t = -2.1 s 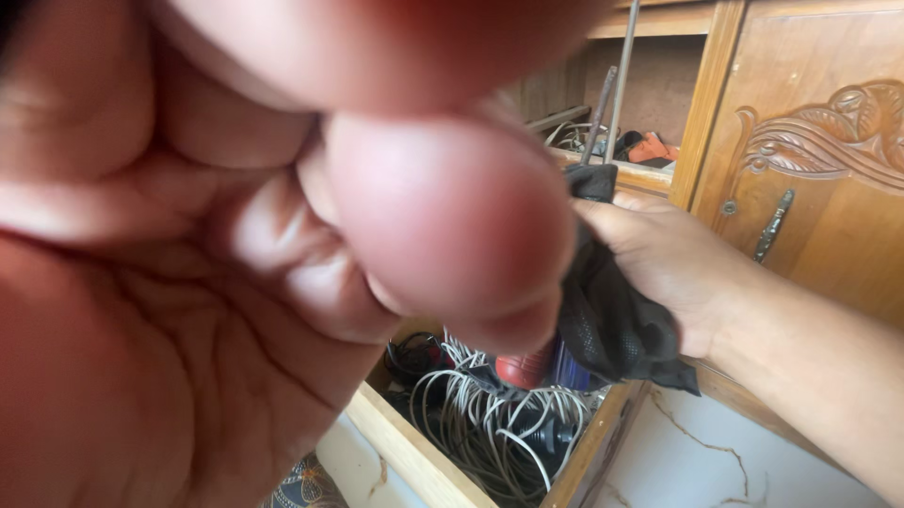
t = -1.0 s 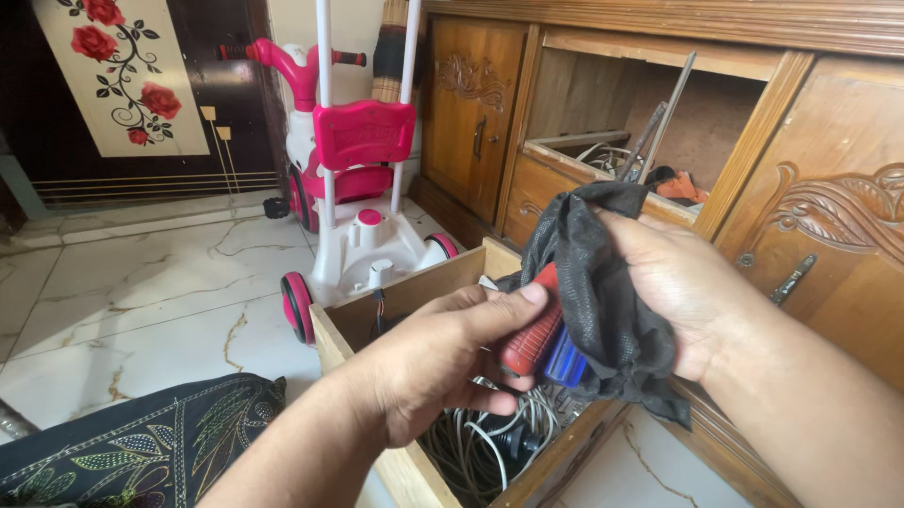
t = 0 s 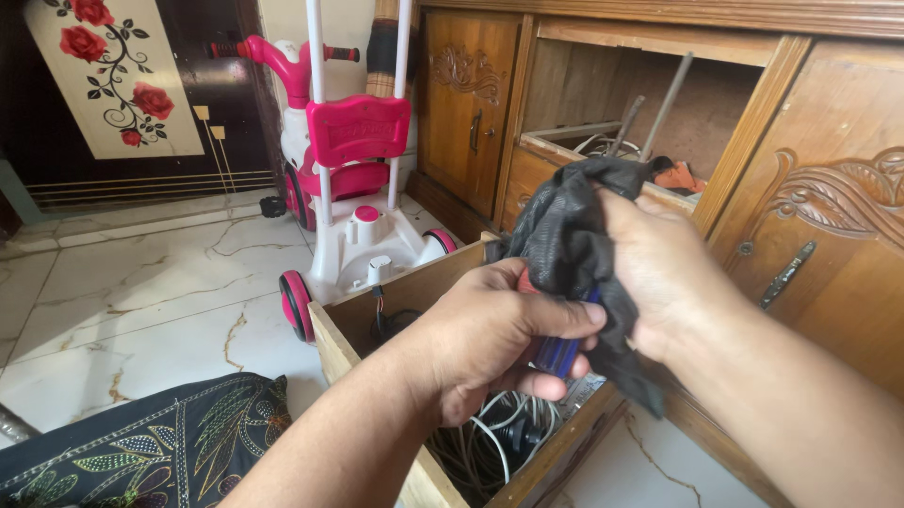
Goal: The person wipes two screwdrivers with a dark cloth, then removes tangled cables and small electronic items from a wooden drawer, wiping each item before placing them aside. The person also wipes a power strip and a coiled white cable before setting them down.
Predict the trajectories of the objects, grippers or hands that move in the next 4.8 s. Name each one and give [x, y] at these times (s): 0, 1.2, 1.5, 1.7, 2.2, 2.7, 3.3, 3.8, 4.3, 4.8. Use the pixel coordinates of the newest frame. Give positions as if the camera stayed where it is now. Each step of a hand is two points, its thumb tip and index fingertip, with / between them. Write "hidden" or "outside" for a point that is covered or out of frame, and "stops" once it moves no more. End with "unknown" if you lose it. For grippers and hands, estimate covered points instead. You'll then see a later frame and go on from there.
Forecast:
pair of red and blue screwdrivers: [551, 310] [507, 290] [502, 304] [495, 279] [505, 250] [495, 235] [559, 235] [548, 234] [556, 243] [543, 237]
dark cloth: [572, 254] [585, 309] [650, 263] [568, 301] [571, 307] [570, 325] [625, 339] [659, 306] [632, 363] [619, 364]
left hand: [593, 320]/[578, 308] [532, 323]/[540, 306] [496, 356]/[515, 325] [519, 313]/[524, 289] [531, 289]/[526, 240] [530, 292]/[508, 217] [612, 279]/[587, 228] [609, 271]/[587, 235] [600, 308]/[593, 260] [594, 288]/[587, 245]
right hand: [585, 181]/[573, 203] [587, 219]/[553, 251] [667, 165]/[643, 174] [564, 200]/[533, 230] [538, 244]/[519, 259] [543, 238]/[531, 257] [613, 231]/[583, 252] [675, 206]/[638, 228] [602, 274]/[575, 291] [589, 268]/[568, 279]

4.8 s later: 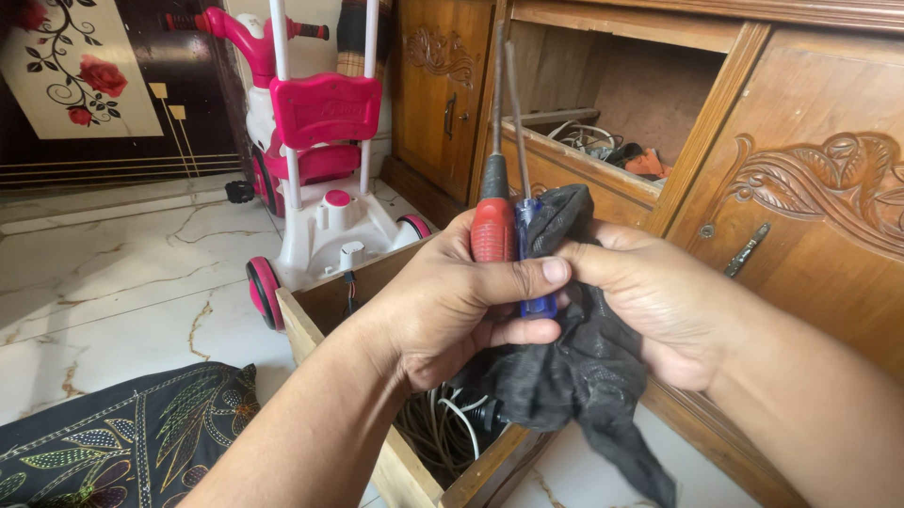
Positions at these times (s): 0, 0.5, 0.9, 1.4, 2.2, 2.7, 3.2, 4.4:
pair of red and blue screwdrivers: [511, 219] [477, 226] [489, 226] [489, 226] [508, 215] [515, 225] [509, 217] [432, 215]
dark cloth: [586, 346] [606, 266] [566, 304] [569, 317] [617, 294] [599, 339] [597, 337] [540, 335]
left hand: [561, 269]/[556, 228] [528, 272]/[507, 229] [544, 311]/[527, 231] [542, 312]/[527, 230] [552, 292]/[545, 215] [550, 314]/[540, 227] [557, 294]/[537, 202] [464, 183]/[441, 181]
right hand: [558, 251]/[538, 262] [630, 170]/[588, 183] [521, 256]/[511, 231] [529, 250]/[520, 233] [609, 194]/[559, 219] [549, 234]/[518, 258] [546, 215]/[516, 242] [490, 276]/[488, 240]

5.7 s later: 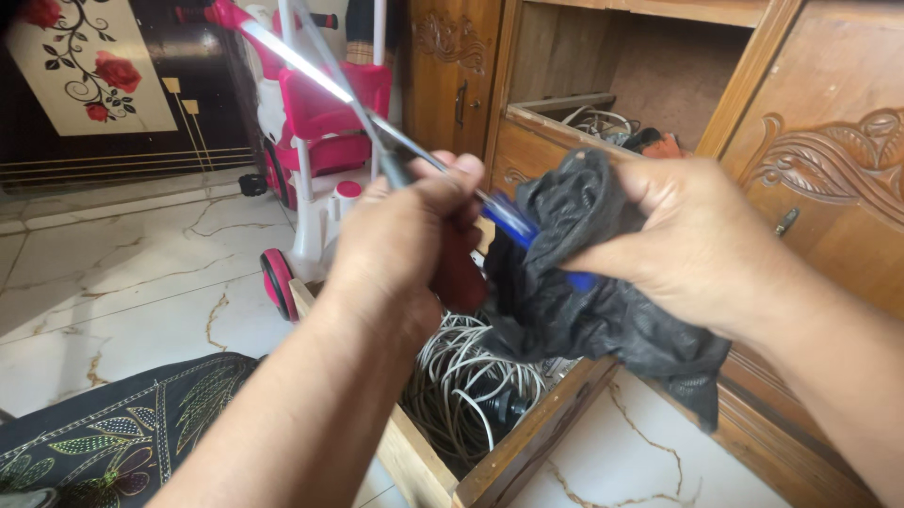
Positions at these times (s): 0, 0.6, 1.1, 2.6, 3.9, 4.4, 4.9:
dark cloth: [593, 289] [581, 307] [599, 323] [594, 298] [599, 307] [599, 315] [579, 319]
left hand: [467, 171]/[452, 172] [474, 180]/[460, 170] [497, 189]/[476, 166] [474, 154]/[467, 150] [476, 177]/[483, 180] [465, 179]/[466, 173] [463, 175]/[452, 139]
right hand: [550, 256]/[534, 212] [541, 249]/[529, 207] [544, 236]/[524, 228] [546, 243]/[527, 203] [540, 247]/[526, 226] [536, 250]/[518, 226] [537, 236]/[512, 219]

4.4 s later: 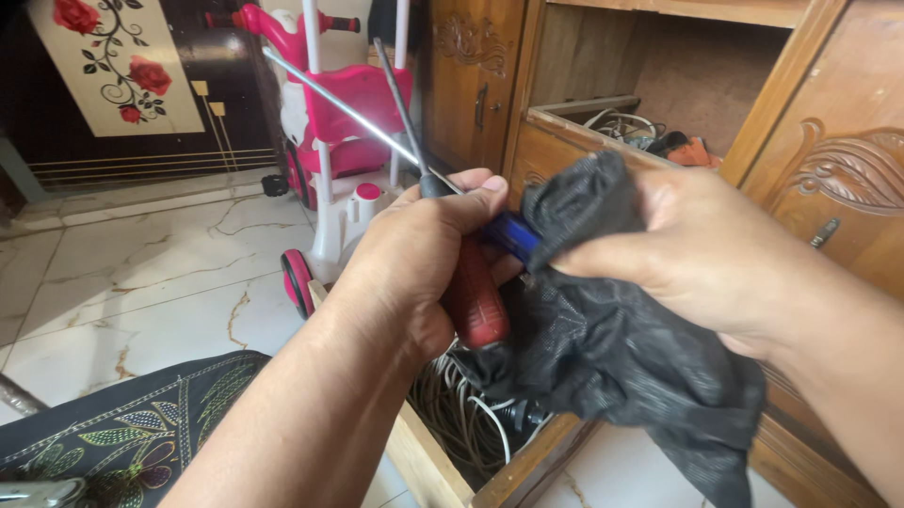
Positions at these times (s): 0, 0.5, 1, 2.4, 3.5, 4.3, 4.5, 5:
pair of red and blue screwdrivers: [475, 233] [466, 220] [454, 245] [502, 343] [548, 283] [554, 292] [533, 304] [544, 260]
dark cloth: [629, 332] [607, 335] [625, 331] [663, 279] [641, 328] [691, 283] [704, 265] [603, 219]
left hand: [492, 189]/[493, 182] [491, 185]/[479, 148] [485, 199]/[485, 179] [541, 365]/[578, 349] [596, 329]/[568, 295] [583, 358]/[568, 296] [569, 368]/[549, 303] [601, 314]/[565, 246]
right hand: [564, 263]/[545, 236] [565, 248]/[539, 229] [589, 228]/[567, 238] [709, 143]/[668, 167] [602, 190]/[581, 215] [712, 147]/[684, 183] [768, 139]/[732, 153] [595, 187]/[571, 187]

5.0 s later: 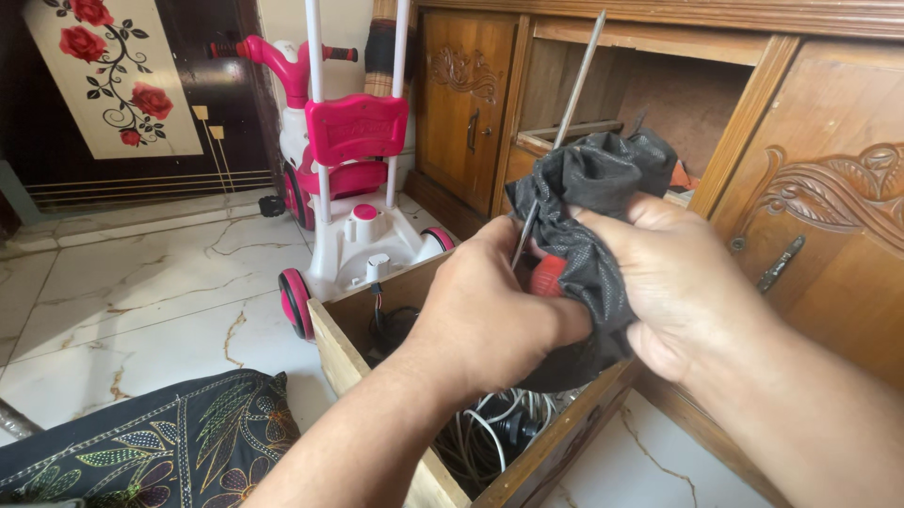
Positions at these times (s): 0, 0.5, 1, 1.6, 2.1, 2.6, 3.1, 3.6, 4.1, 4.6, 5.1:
pair of red and blue screwdrivers: [540, 271] [553, 308] [505, 262] [509, 248] [447, 220] [447, 227] [472, 236] [478, 247] [437, 225] [476, 225] [446, 227]
dark cloth: [593, 233] [723, 233] [555, 185] [566, 221] [561, 330] [564, 300] [622, 368] [592, 299] [570, 307] [643, 357] [611, 351]
left hand: [593, 319]/[559, 257] [607, 364]/[572, 304] [495, 190]/[535, 217] [492, 197]/[528, 203] [397, 168]/[418, 170] [383, 171]/[397, 167] [425, 162]/[439, 164] [437, 179]/[442, 183] [392, 176]/[397, 175] [425, 150]/[433, 149] [392, 155]/[398, 145]
right hand: [586, 204]/[563, 204] [775, 186]/[785, 171] [541, 221]/[524, 241] [525, 247]/[500, 230] [524, 266]/[506, 212] [523, 243]/[513, 210] [560, 217]/[545, 247] [567, 237]/[553, 208] [550, 293]/[517, 247] [587, 223]/[569, 221] [559, 266]/[540, 267]

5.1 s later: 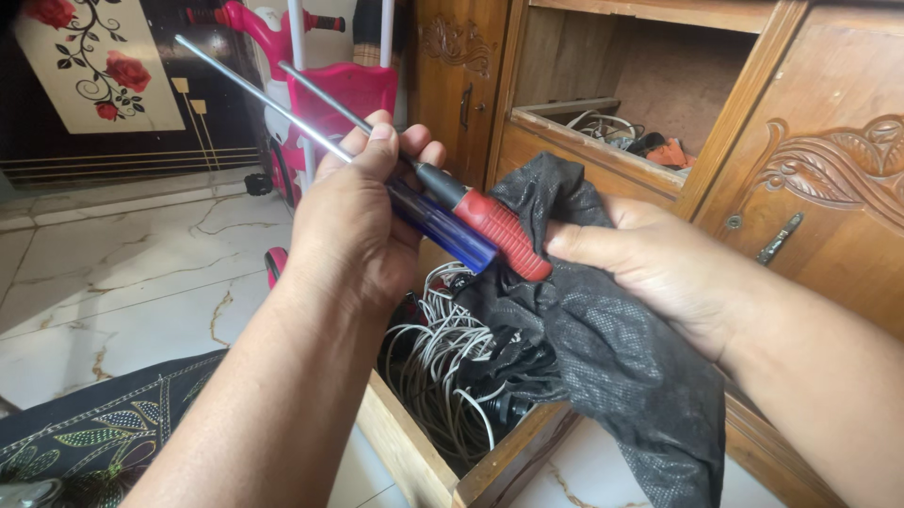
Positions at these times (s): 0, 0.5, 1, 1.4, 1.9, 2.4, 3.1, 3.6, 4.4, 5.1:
pair of red and blue screwdrivers: [438, 202] [445, 238] [436, 287] [399, 270] [433, 320] [527, 344] [552, 353] [569, 335] [569, 335] [580, 332]
dark cloth: [607, 332] [628, 313] [559, 323] [679, 335] [663, 349] [673, 371] [617, 431] [592, 438] stops
tangled grey-white cable bundle: [445, 360] [445, 360] [445, 360] [445, 360] [445, 360] [445, 360] [445, 360] [445, 360] [445, 360] [548, 308]
left hand: [381, 122]/[387, 113] [402, 164]/[426, 159] [394, 187]/[424, 180] [380, 209]/[394, 204] [440, 281]/[433, 275] [530, 296]/[527, 295] [550, 312]/[547, 304] [522, 308]/[479, 286] [494, 379]/[449, 313] [468, 351]/[453, 334]
right hand: [555, 242]/[536, 245] [576, 201]/[566, 189] [562, 293]/[490, 262] [657, 265]/[635, 239] [653, 289]/[644, 274] [660, 321]/[647, 301] [542, 373]/[540, 370] [548, 364]/[545, 362] [551, 362]/[553, 365] [557, 353]/[557, 355]

